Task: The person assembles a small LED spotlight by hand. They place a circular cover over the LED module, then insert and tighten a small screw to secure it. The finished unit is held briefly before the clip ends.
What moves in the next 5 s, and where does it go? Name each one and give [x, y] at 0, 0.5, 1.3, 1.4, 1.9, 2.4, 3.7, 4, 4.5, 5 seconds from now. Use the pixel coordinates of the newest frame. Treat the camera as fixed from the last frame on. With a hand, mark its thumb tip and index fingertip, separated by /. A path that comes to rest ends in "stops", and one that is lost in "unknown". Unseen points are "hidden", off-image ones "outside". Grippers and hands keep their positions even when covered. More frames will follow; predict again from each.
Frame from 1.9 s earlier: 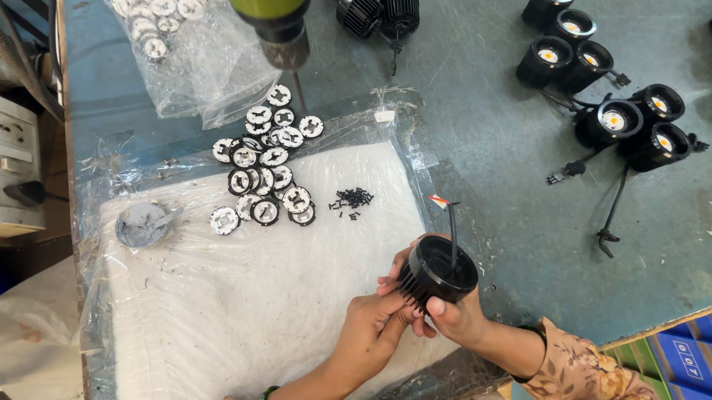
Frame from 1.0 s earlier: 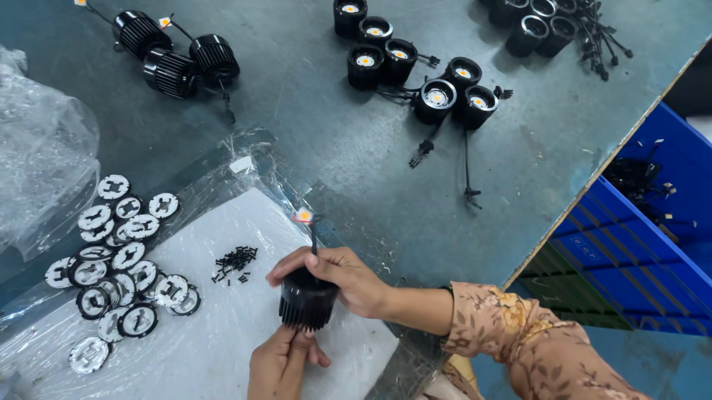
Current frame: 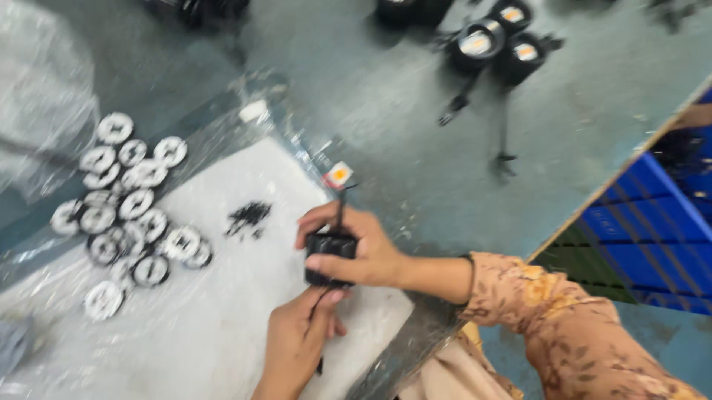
black finned spotlight housing: [330, 258] [367, 240] [349, 267] [341, 265] [323, 258] [344, 245] [371, 234] [376, 225] [357, 212] [352, 221]
square LED chip on a black cable: [339, 174] [395, 155] [362, 208] [354, 204] [313, 189] [331, 178] [377, 192] [380, 193] [355, 182] [344, 191]
left hand: [336, 294]/[348, 297] [365, 291]/[376, 295] [345, 305]/[354, 306] [332, 305]/[346, 307] [327, 283]/[340, 283] [346, 280]/[355, 261] [366, 304]/[382, 320] [368, 305]/[385, 320] [353, 289]/[360, 275] [332, 275]/[354, 269]
right hand: [315, 265]/[304, 225] [353, 229]/[352, 179] [333, 278]/[317, 247] [331, 283]/[310, 227] [321, 261]/[298, 208] [355, 272]/[312, 254] [379, 245]/[343, 235] [385, 233]/[347, 229] [355, 214]/[328, 225] [358, 232]/[322, 222]

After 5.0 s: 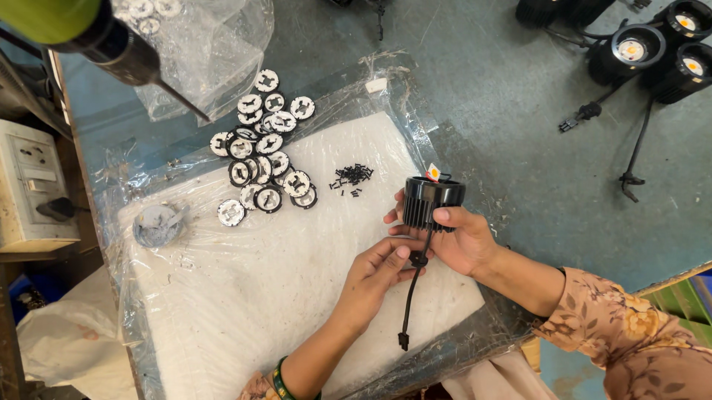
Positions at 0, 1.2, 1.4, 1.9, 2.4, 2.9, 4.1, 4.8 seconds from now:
black finned spotlight housing: [433, 203] [431, 195] [428, 209] [424, 206] [431, 212] [444, 259] [400, 248] [387, 253]
square LED chip on a black cable: [433, 172] [433, 164] [440, 175] [442, 172] [448, 197] [463, 254] [402, 244] [398, 240]
left hand: [402, 248]/[422, 250] [429, 255]/[416, 230] [437, 266]/[431, 247] [429, 253]/[417, 250] [422, 250]/[417, 238] [423, 284]/[430, 274] [362, 253]/[370, 251] [394, 249]/[386, 242]
right hand: [438, 214]/[402, 197] [468, 187]/[411, 185] [471, 199]/[407, 190] [451, 221]/[419, 169] [421, 244]/[426, 173] [436, 302]/[414, 243] [395, 288]/[382, 224] [400, 287]/[383, 212]

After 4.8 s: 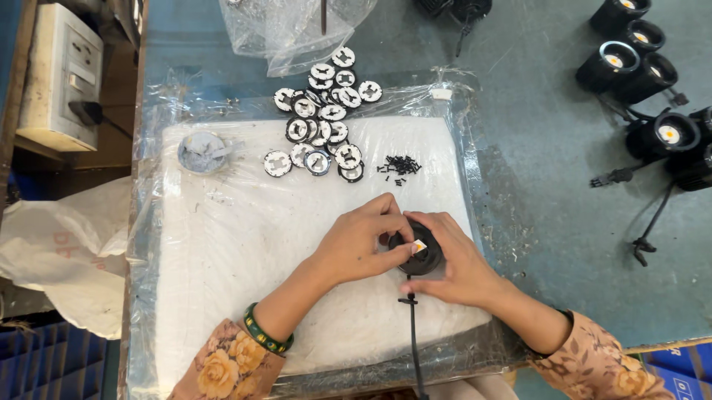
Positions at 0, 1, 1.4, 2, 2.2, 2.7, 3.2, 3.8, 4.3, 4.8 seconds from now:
small thin paste applicator strip: [222, 151] [222, 151] [222, 151] [222, 151] [222, 151] hidden hidden [165, 166] [186, 153] [204, 148]
left hand: [412, 253]/[405, 244] [398, 260]/[390, 250] [402, 260]/[396, 251] [363, 198]/[362, 192] [341, 178]/[339, 171] [258, 143]/[242, 127] [210, 135]/[205, 131] [154, 167]/[145, 160] [181, 159]/[174, 158] [201, 151]/[195, 147]
right hand: [406, 291]/[410, 216] [421, 252]/[420, 244] [427, 255]/[420, 259] [424, 250]/[420, 244] [423, 247]/[420, 241] [423, 243]/[419, 237] [422, 242]/[419, 235] [425, 250]/[422, 243] stops

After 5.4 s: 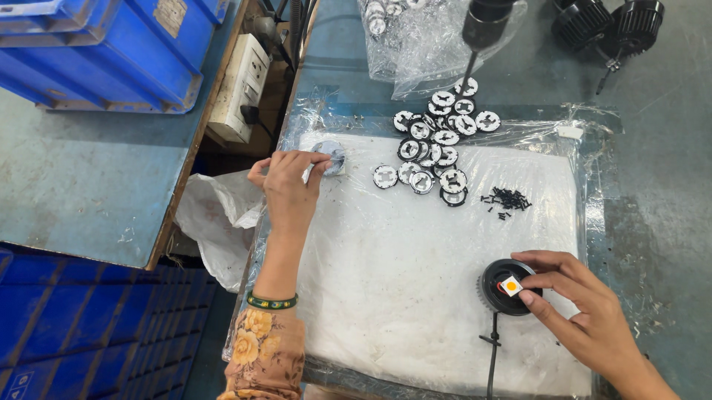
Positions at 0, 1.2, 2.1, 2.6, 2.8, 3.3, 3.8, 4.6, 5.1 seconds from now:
square LED chip on a black cable: [511, 286] [512, 285] [510, 285] [511, 284] [512, 282] [511, 282] [501, 290] [503, 301] [502, 302]
small thin paste applicator strip: [334, 160] [321, 154] [327, 159] [331, 159] [333, 158] [327, 158] [366, 181] [497, 281] [502, 293]
left hand: [329, 161]/[324, 160] [312, 157]/[305, 155] [315, 161]/[312, 162] [322, 160]/[318, 161] [323, 157]/[319, 160] [314, 157]/[311, 153] [351, 180]/[348, 178] [471, 279]/[472, 274] [478, 302]/[477, 298]
right hand: [524, 297]/[522, 286] [525, 295]/[522, 285] [523, 295]/[521, 285] [524, 294]/[521, 284] [524, 293]/[521, 283] [524, 292]/[521, 285] [520, 299]/[520, 290] [526, 304]/[519, 308] [515, 306]/[517, 312]

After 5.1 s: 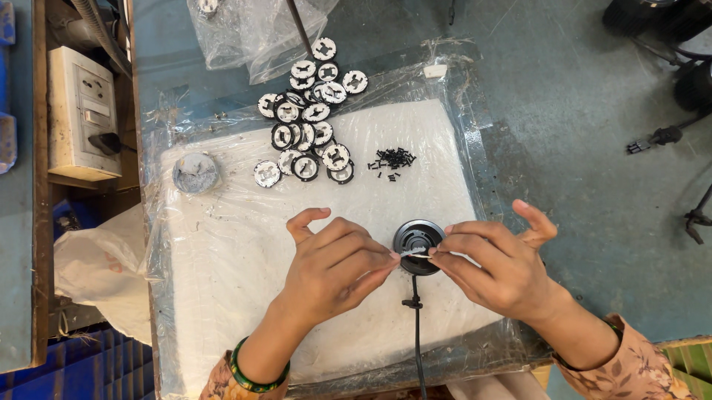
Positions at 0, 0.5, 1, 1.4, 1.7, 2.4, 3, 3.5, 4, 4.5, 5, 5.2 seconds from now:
square LED chip on a black cable: [421, 256] [419, 259] [422, 269] [424, 268] [427, 270] [430, 273] [430, 273] [433, 272] [436, 256] [435, 247] [437, 242] [440, 239]
small thin paste applicator strip: [411, 252] [413, 260] [412, 271] [412, 269] [414, 275] [414, 284] [415, 286] [417, 289] [141, 158] [184, 168] stops
left hand: [395, 266]/[391, 264] [393, 269]/[393, 272] [391, 282]/[391, 289] [397, 281]/[390, 284] [400, 302]/[392, 300] [408, 313]/[400, 316] [406, 319]/[402, 322] [410, 324]/[408, 325] [144, 166]/[132, 170] [173, 180]/[168, 178] [179, 168]/[167, 174] [181, 169]/[175, 173]
right hand: [433, 255]/[435, 261] [433, 260]/[436, 266] [438, 269]/[443, 275] [439, 268]/[445, 274] [439, 270]/[450, 274] [441, 275]/[456, 279] [441, 274]/[459, 280] [442, 276]/[461, 280] [452, 259]/[458, 261] [450, 249]/[453, 238] [452, 244]/[452, 230] [455, 242]/[453, 226]

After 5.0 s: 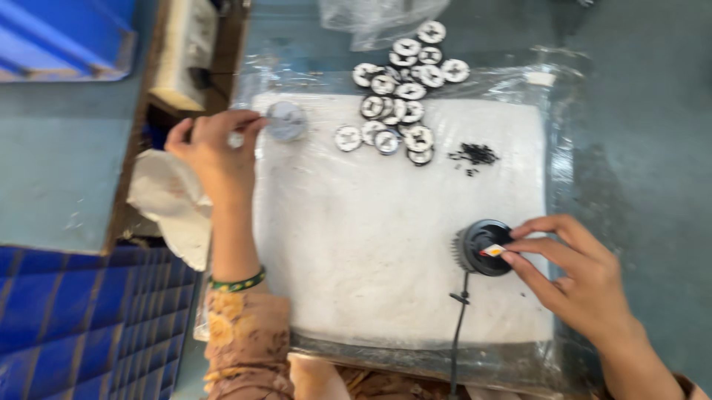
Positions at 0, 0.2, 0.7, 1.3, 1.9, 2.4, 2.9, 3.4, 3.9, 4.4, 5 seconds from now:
square LED chip on a black cable: [493, 250] [495, 249] [496, 249] [487, 256] [483, 253] [478, 250] [479, 250] [476, 247] [477, 249] [482, 245] [496, 252]
small thin paste applicator strip: [278, 118] [278, 119] [292, 125] stops
left hand: [264, 117]/[253, 119] [267, 118]/[261, 120] [290, 128]/[287, 130] [296, 149]/[290, 150] [465, 270]/[460, 271] [467, 261]/[463, 249] [465, 270]/[462, 250] [465, 268]/[460, 251] [463, 269]/[461, 254] [459, 253]/[461, 232] [455, 293]/[465, 270]
right hand: [508, 257]/[513, 243] [510, 255]/[513, 240] [512, 256]/[513, 242] [502, 264]/[506, 250] [497, 261]/[506, 249] [492, 265]/[492, 254] [494, 268]/[495, 257] [494, 271]/[494, 254] [496, 268]/[498, 257] [497, 287]/[510, 222] [469, 289]/[513, 251]

